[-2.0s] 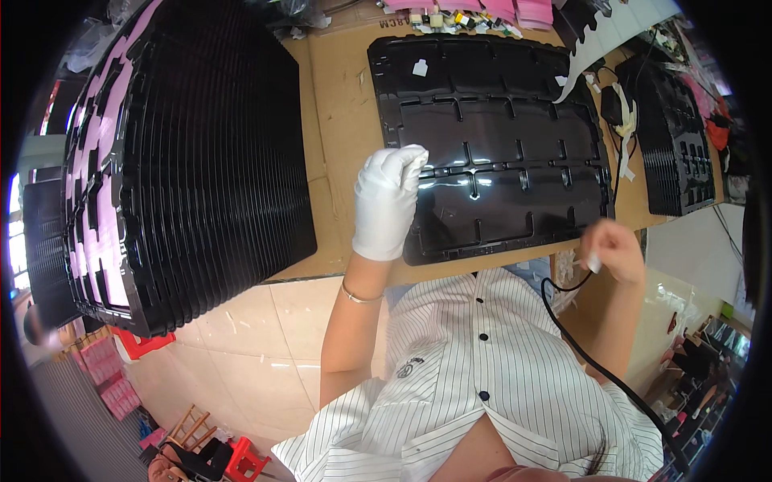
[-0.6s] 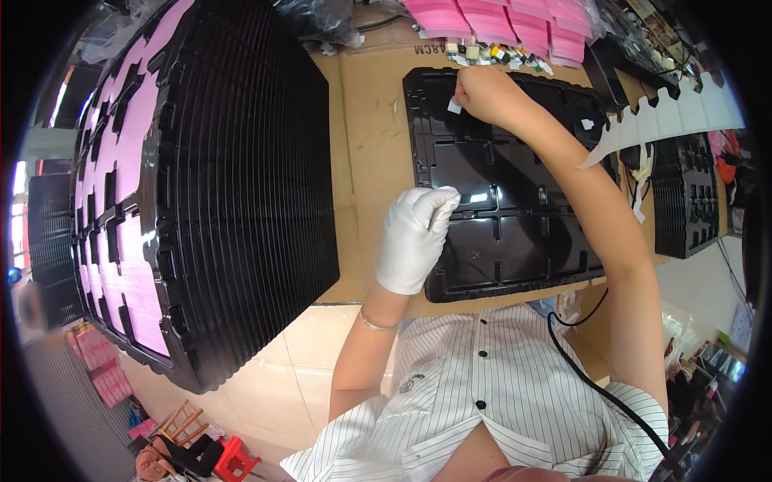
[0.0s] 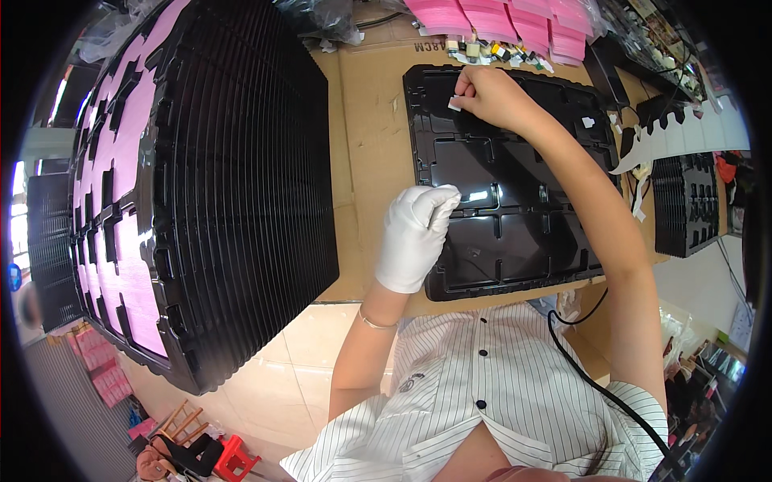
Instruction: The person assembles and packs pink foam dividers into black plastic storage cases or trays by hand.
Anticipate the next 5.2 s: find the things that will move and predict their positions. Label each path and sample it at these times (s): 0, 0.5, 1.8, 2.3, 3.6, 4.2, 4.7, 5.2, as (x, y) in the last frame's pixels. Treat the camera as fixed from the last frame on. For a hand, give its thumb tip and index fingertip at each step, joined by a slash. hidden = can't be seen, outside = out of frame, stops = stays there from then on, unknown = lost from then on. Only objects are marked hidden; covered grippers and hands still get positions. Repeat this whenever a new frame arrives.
small white adhesive tab: (455, 104) (455, 104) (456, 110) (456, 106) (457, 105) (569, 206) hidden hidden
right hand: (454, 99)/(463, 99) (459, 96)/(465, 95) (461, 108)/(464, 99) (463, 107)/(469, 100) (466, 98)/(466, 95) (575, 205)/(582, 197) (621, 161)/(620, 149) (578, 120)/(584, 113)

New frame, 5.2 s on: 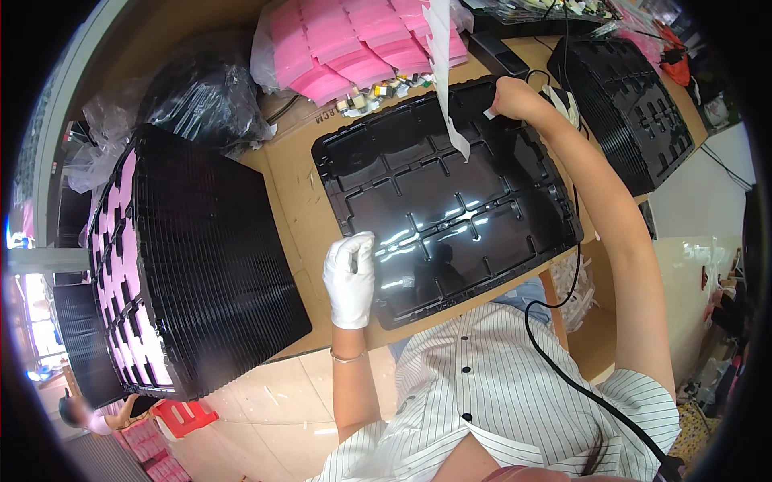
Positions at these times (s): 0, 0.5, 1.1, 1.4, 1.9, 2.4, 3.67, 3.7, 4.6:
pink foam divider sheet: hidden hidden hidden hidden hidden (356, 56) (447, 196) stops
small white adhesive tab: (490, 114) (489, 113) (570, 163) hidden hidden hidden hidden hidden hidden
left hand: (367, 241)/(366, 239) (368, 242)/(368, 238) (366, 241)/(366, 238) (372, 232)/(371, 229) (390, 194)/(388, 188) (417, 67)/(398, 44) (397, 262)/(348, 237) (399, 263)/(350, 236) (368, 181)/(360, 168)
right hand: (492, 111)/(497, 101) (493, 107)/(501, 104) (569, 162)/(572, 157) (614, 215)/(617, 208) (423, 21)/(424, 19) (446, 47)/(448, 41) (553, 220)/(553, 204) (553, 221)/(554, 204) (492, 121)/(486, 116)

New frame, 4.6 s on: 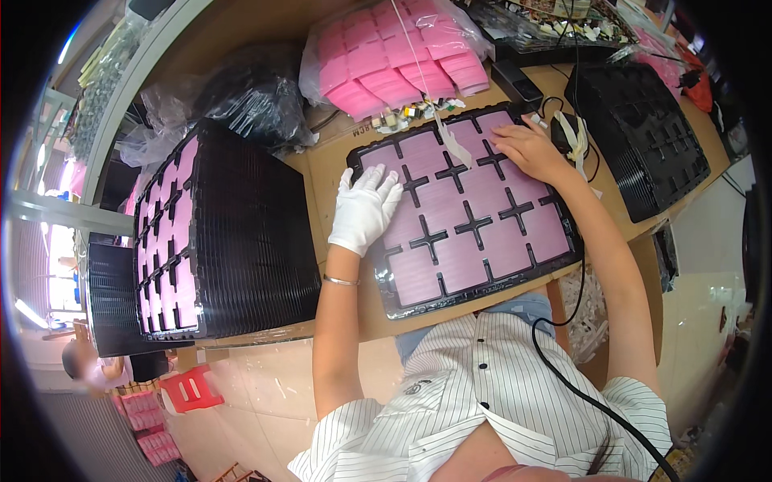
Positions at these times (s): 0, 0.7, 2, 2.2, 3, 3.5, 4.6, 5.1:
black plastic tray: (464, 207) (464, 207) (464, 207) (464, 207) (470, 207) (352, 155) (187, 226) (162, 239)
pink foam divider sheet: (464, 207) (463, 200) (464, 202) (465, 203) (468, 208) (354, 153) (183, 224) (159, 238)
left hand: (392, 190)/(388, 179) (410, 305)/(406, 280) (410, 302)/(402, 279) (411, 302)/(401, 279) (370, 272)/(361, 257) (226, 326)/(192, 293) (141, 295)/(135, 280) (115, 319)/(102, 309)
right hand: (506, 144)/(503, 139) (566, 262)/(558, 249) (554, 243)/(561, 218) (560, 240)/(564, 221) (576, 219)/(570, 201) (627, 217)/(610, 186) (597, 175)/(578, 161) (487, 156)/(472, 121)

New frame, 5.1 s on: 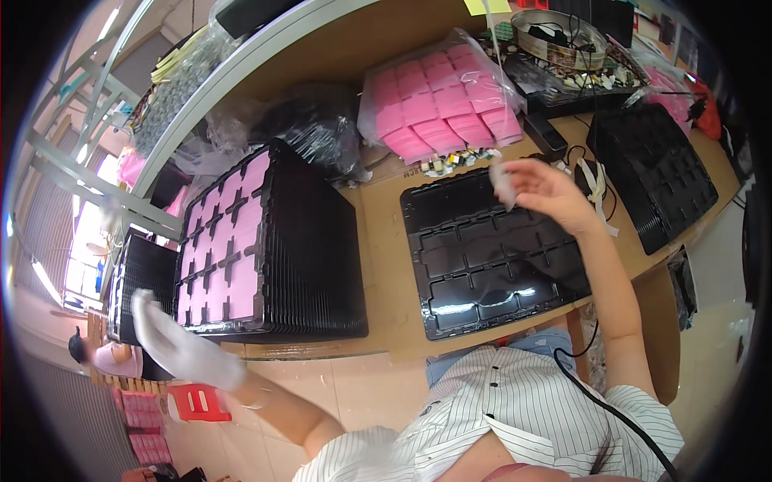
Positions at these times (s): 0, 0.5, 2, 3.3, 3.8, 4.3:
long notched strip of white adhesive tabs: (501, 84) (407, 125) (330, 147) (465, 111) stops
small white adhesive tab: hidden (478, 237) (437, 215) (433, 211) (430, 222) (432, 207)
left hand: (161, 303)/(148, 291) (462, 215)/(460, 208) (379, 219)/(384, 238) (412, 220)/(411, 213) (396, 221)/(393, 211) (421, 237)/(428, 225)
right hand: (520, 195)/(507, 166) (485, 255)/(477, 239) (440, 224)/(449, 216) (432, 208)/(435, 193) (431, 225)/(433, 222) (538, 176)/(534, 170)

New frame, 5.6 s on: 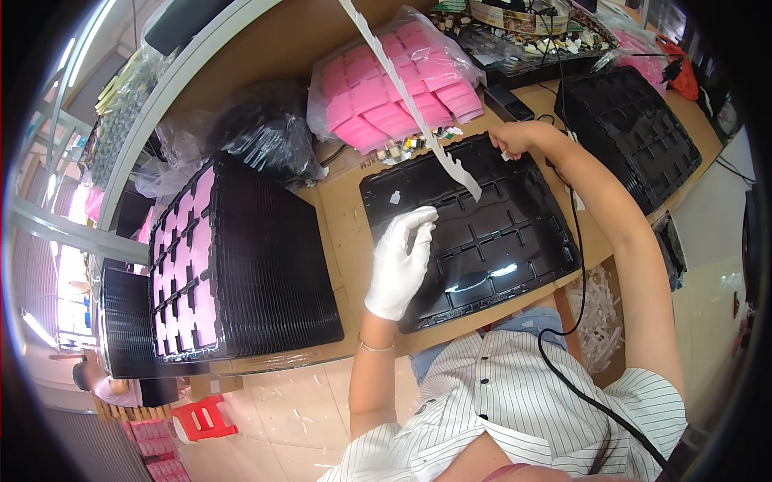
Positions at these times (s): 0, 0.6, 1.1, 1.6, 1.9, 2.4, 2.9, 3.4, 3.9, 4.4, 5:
long notched strip of white adhesive tabs: (405, 96) (405, 96) (405, 96) (405, 96) (405, 96) (405, 96) (405, 96) (405, 96) (338, 122) (303, 165) (358, 140)
small white adhesive tab: (505, 155) (492, 179) (473, 210) (483, 219) (490, 225) (479, 222) (504, 159) stops
small white adhesive tab: hidden hidden hidden hidden hidden hidden hidden hidden (433, 224) (420, 299) (423, 295)
left hand: (427, 231)/(430, 215) (433, 244)/(442, 230) (453, 215)/(456, 203) (479, 225)/(477, 217) (484, 227)/(480, 219) (473, 226)/(466, 221) (457, 231)/(455, 226) (464, 182)/(414, 155) (407, 206)/(406, 187) (357, 223)/(356, 208) (419, 220)/(416, 197)
right hand: (508, 156)/(497, 144) (498, 157)/(485, 150) (469, 202)/(459, 195) (484, 216)/(477, 205) (489, 218)/(482, 207) (492, 203)/(494, 201) (501, 161)/(509, 153) (479, 152)/(457, 157) (440, 235)/(441, 222) (429, 296)/(424, 285) (450, 243)/(450, 237)

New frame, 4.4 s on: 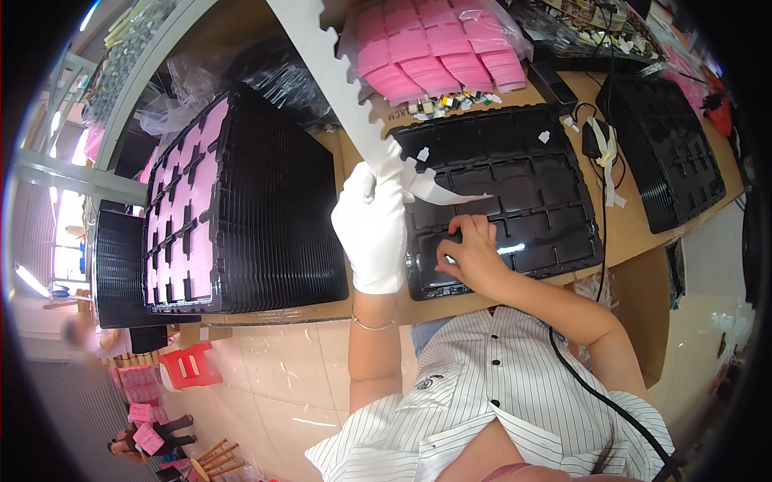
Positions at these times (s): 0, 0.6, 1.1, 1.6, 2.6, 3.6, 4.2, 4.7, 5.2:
long notched strip of white adhesive tabs: (344, 96) (408, 79) (358, 69) (368, 73) (477, 81) (366, 72) stops
small white adhesive tab: hidden (484, 193) (562, 238) hidden hidden hidden hidden hidden hidden
short piece of white backing strip: hidden hidden hidden hidden (560, 250) (564, 236) (579, 248) (586, 207) hidden
left hand: (391, 173)/(392, 155) (461, 180)/(461, 155) (453, 159)/(454, 158) (462, 177)/(466, 171) (571, 214)/(557, 209) (471, 195)/(469, 186) (418, 242)/(418, 238) (426, 250)/(428, 244) (422, 260)/(413, 232)
right hand: (445, 264)/(443, 252) (491, 211)/(495, 205) (567, 241)/(568, 231) (575, 264)/(575, 254) (554, 254)/(555, 253) (578, 255)/(570, 236) (587, 259)/(593, 234) (604, 212)/(600, 206) (644, 292)/(651, 293)

